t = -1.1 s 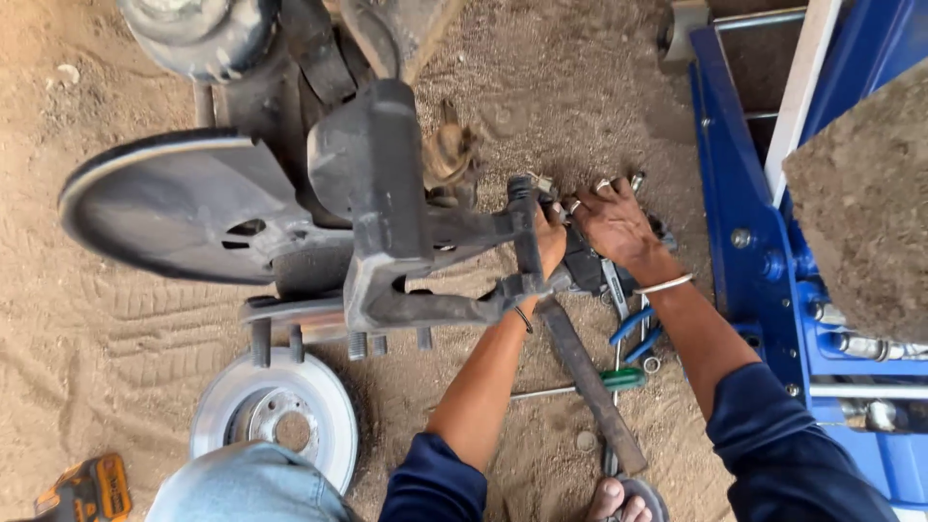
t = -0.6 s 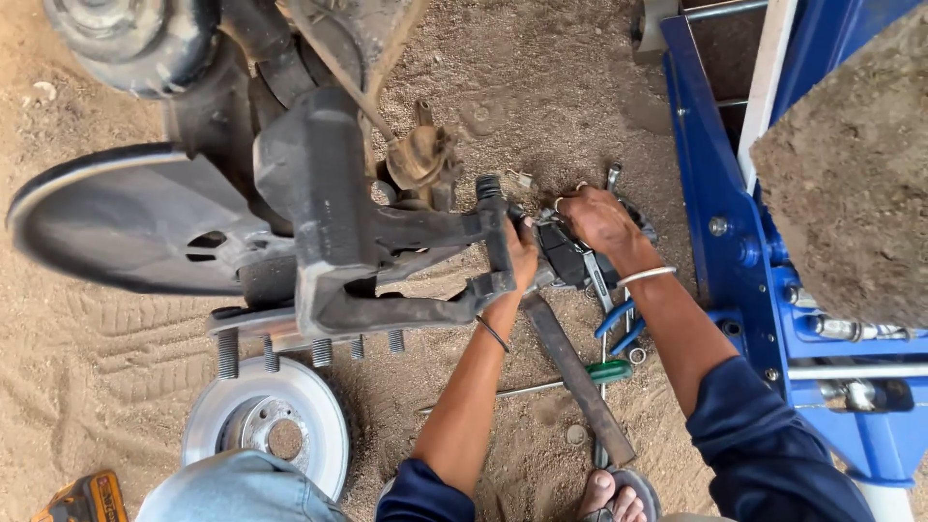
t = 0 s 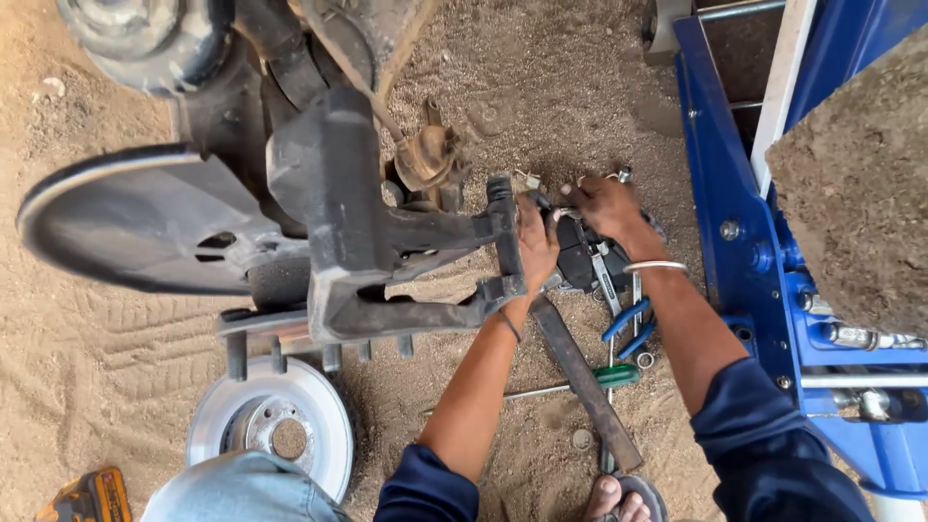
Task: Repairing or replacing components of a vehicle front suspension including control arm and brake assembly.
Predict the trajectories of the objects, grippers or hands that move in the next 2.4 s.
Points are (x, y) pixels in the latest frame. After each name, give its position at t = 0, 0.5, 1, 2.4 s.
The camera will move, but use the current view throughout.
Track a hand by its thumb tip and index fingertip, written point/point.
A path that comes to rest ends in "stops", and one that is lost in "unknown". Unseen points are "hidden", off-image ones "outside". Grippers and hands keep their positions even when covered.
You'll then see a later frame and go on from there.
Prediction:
left hand: (550, 208)/(526, 189) (520, 223)/(513, 206) (544, 200)/(527, 189) (561, 204)/(558, 192)
right hand: (569, 194)/(582, 202) (579, 217)/(580, 213) (564, 212)/(559, 196) (591, 205)/(592, 209)

